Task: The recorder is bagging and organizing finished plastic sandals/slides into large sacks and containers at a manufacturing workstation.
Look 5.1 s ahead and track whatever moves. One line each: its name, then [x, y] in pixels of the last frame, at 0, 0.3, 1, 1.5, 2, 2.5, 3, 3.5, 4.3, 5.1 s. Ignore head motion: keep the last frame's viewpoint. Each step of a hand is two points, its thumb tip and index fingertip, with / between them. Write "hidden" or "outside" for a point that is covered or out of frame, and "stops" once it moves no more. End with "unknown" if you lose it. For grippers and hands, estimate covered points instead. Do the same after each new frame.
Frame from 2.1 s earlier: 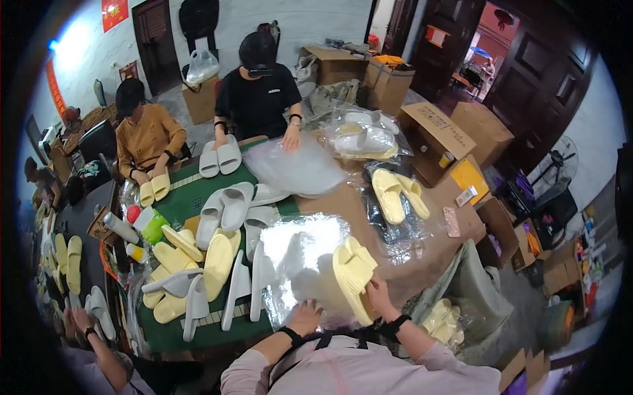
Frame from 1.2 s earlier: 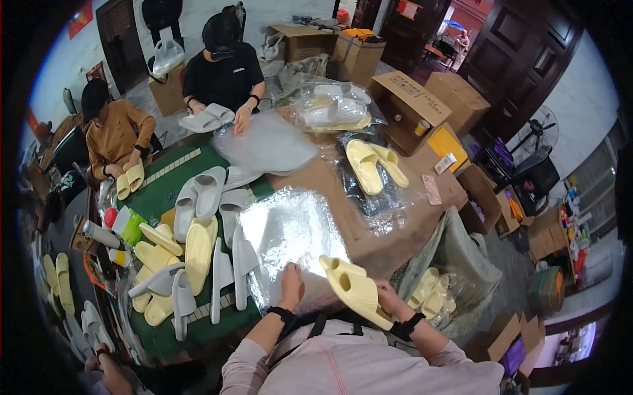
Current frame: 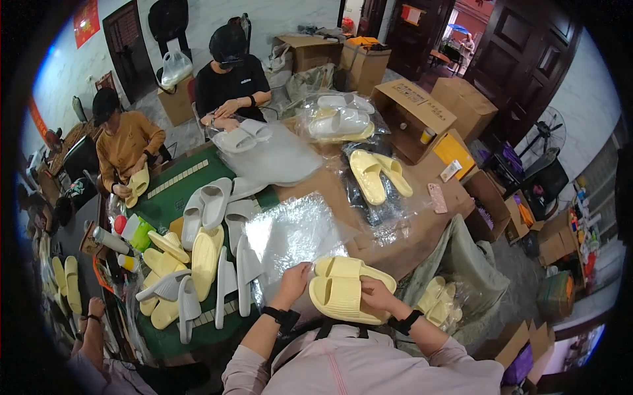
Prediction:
pair of yellow slides: [349, 291] [359, 286] [344, 288] [349, 263] [313, 234] [274, 268] [293, 266] [357, 142] [375, 164] [375, 164]
clear plastic bag: [297, 247] [295, 245] [299, 253] [304, 251] [304, 248] [281, 268] [293, 264] [369, 141] [378, 176] [378, 176]
left hand: [309, 270]/[309, 264] [317, 284]/[312, 280] [308, 281]/[308, 263] [322, 282]/[323, 256] [331, 306]/[344, 275] [307, 291]/[301, 254] [312, 293]/[320, 273] [279, 295]/[284, 284] [248, 301]/[233, 284] [224, 297]/[218, 290]
right hand: [357, 292]/[351, 286] [372, 282]/[366, 278] [356, 282]/[348, 284] [348, 264]/[346, 263] [312, 259]/[314, 245] [316, 277]/[304, 263] [324, 272]/[313, 267] [386, 142]/[384, 144] [345, 230]/[347, 223] [296, 306]/[293, 297]

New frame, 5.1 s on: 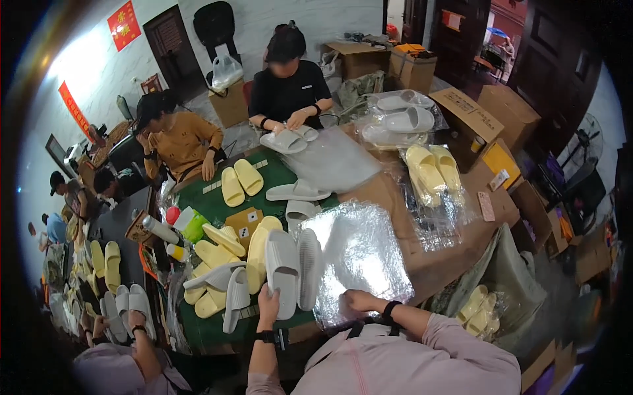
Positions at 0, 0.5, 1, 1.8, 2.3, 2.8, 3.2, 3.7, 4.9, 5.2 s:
pair of light gray slides: [293, 272] [332, 263] [331, 251] [340, 254] [333, 267] [370, 260] [459, 257] [453, 262] [374, 266] [372, 264]
left hand: [278, 290]/[273, 284] [315, 294]/[315, 282] [302, 282]/[298, 272] [331, 282]/[324, 276] [349, 281]/[360, 275] [384, 299]/[384, 284] [426, 267]/[404, 243] [405, 253]/[404, 254] [359, 309]/[356, 298] [365, 311]/[368, 297]
right hand: [347, 304]/[345, 296] [332, 290]/[329, 276] [365, 269]/[365, 252] [354, 278]/[357, 249] [351, 273]/[358, 270] [385, 259]/[385, 269] [471, 259]/[458, 255] [439, 250]/[428, 247] [376, 265]/[382, 265] [376, 265]/[382, 256]

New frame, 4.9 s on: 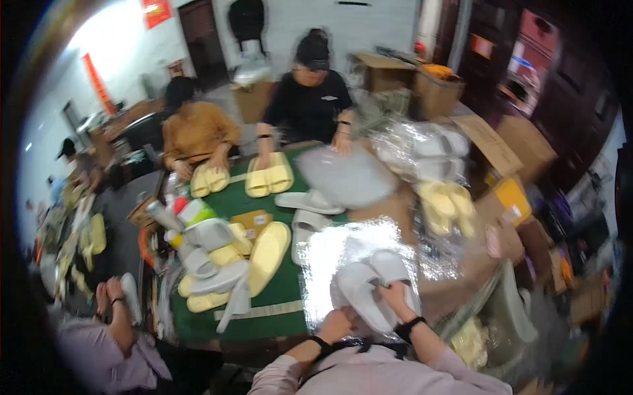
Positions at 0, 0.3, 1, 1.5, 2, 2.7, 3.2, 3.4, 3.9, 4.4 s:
pair of light gray slides: [376, 287] [375, 284] [372, 270] [365, 297] [369, 324] [376, 337] [382, 319] [392, 315] [389, 284] [368, 267]
clear plastic bag: [358, 275] [358, 275] [358, 275] [358, 275] [358, 275] [374, 273] [372, 269] [376, 269] [360, 277] [353, 281]
left hand: [354, 326]/[353, 316] [360, 329]/[364, 316] [364, 322]/[357, 308] [351, 335]/[353, 324] [350, 314]/[352, 308] [383, 297]/[386, 293] [353, 291]/[357, 286] [365, 301]/[369, 294] [375, 308]/[388, 299] [389, 330]/[400, 316]
right hand: [379, 287]/[384, 287] [378, 286]/[386, 277] [387, 263]/[387, 262] [384, 296]/[380, 289] [381, 321]/[377, 319] [388, 331]/[383, 332] [393, 316]/[388, 314] [395, 309]/[394, 306] [385, 296]/[390, 292] [354, 289]/[357, 282]

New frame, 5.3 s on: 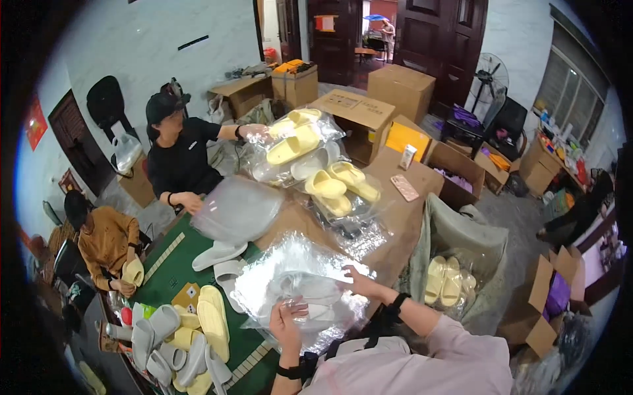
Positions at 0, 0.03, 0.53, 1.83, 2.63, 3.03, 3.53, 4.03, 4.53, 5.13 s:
pair of light gray slides: [314, 299] [311, 301] [302, 238] [311, 213] stops
pair of light gray slides: [207, 364] [207, 364] [207, 364] [212, 364] [253, 313] [286, 294] [298, 301] [289, 312] [299, 301] [299, 309]
clear plastic bag: [307, 294] [304, 296] [307, 242] [325, 219] stops
left hand: [282, 305]/[291, 300] [281, 307]/[290, 303] [301, 308]/[299, 299] [232, 383]/[217, 380] [256, 334]/[254, 326] [279, 307]/[293, 302] [288, 319]/[298, 316] [289, 330]/[296, 328] [294, 318]/[303, 315] [300, 326]/[308, 323]
right hand: [338, 282]/[339, 270] [337, 282]/[337, 271] [327, 216]/[323, 205] [318, 339]/[299, 334] [307, 343]/[306, 339] [314, 343]/[304, 336] [327, 299]/[331, 281] [312, 312]/[319, 294] [328, 288]/[328, 289] [317, 300]/[317, 300]

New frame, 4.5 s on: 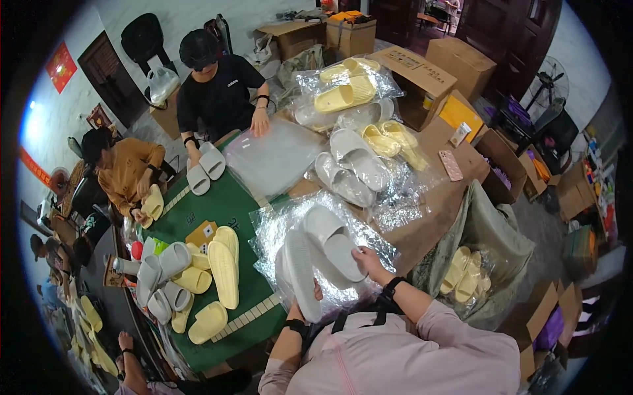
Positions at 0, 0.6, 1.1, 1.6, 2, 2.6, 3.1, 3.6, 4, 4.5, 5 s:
pair of light gray slides: [318, 259] [317, 269] [307, 270] [303, 270] [304, 267] [328, 265] [355, 303] [353, 306] [362, 295] [367, 263] [351, 260]
left hand: [309, 275]/[319, 274] [314, 286]/[322, 285] [325, 279]/[314, 273] [336, 302]/[331, 292] [338, 310]/[339, 302] [332, 304]/[325, 284] [320, 297]/[316, 284] [313, 283]/[319, 276] [318, 272]/[316, 264] [313, 267]/[308, 253] [335, 278]/[338, 260]
right hand: [352, 252]/[351, 253] [337, 262]/[336, 261] [342, 261]/[336, 265] [331, 266]/[335, 252] [304, 278]/[299, 264] [351, 252]/[346, 252] [368, 291]/[363, 291] [362, 294]/[355, 295] [367, 285]/[361, 289] [366, 261]/[371, 262] [344, 273]/[344, 265]

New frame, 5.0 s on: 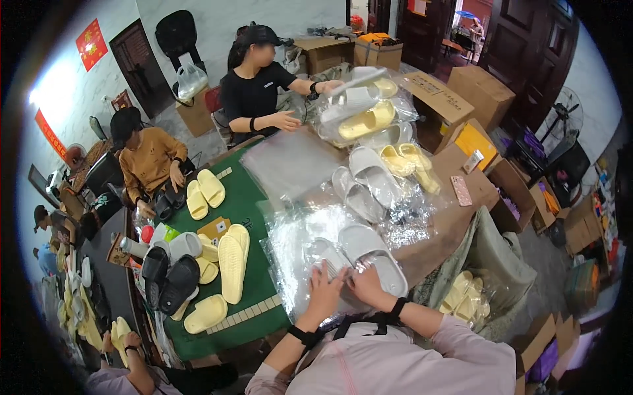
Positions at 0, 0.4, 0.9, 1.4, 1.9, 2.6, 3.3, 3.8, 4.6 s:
pair of light gray slides: [356, 265] [334, 240] [303, 276] [308, 273] [326, 265] [489, 267] [515, 298] [499, 337] [456, 283]
pair of yellow slides: [233, 262] [233, 262] [233, 262] [232, 254] [255, 235] [323, 248] [361, 235] stops
clear plastic bag: [334, 257] [294, 277] [256, 303] [287, 303] [397, 269] [524, 264] [536, 297] [528, 324] [504, 285]
left hand: [338, 285]/[344, 267] [359, 304]/[370, 283] [324, 305]/[329, 286] [247, 281]/[220, 269] [249, 279]/[256, 254] [294, 260]/[280, 257] [404, 314]/[411, 302] [423, 313]/[432, 309] [407, 322]/[404, 321]
right hand: [347, 281]/[348, 274] [331, 255]/[332, 244] [322, 312]/[319, 297] [318, 288]/[311, 287] [379, 245]/[371, 250] [522, 283]/[515, 286] [539, 316]/[535, 315] [519, 356]/[513, 354] [442, 306]/[446, 310]

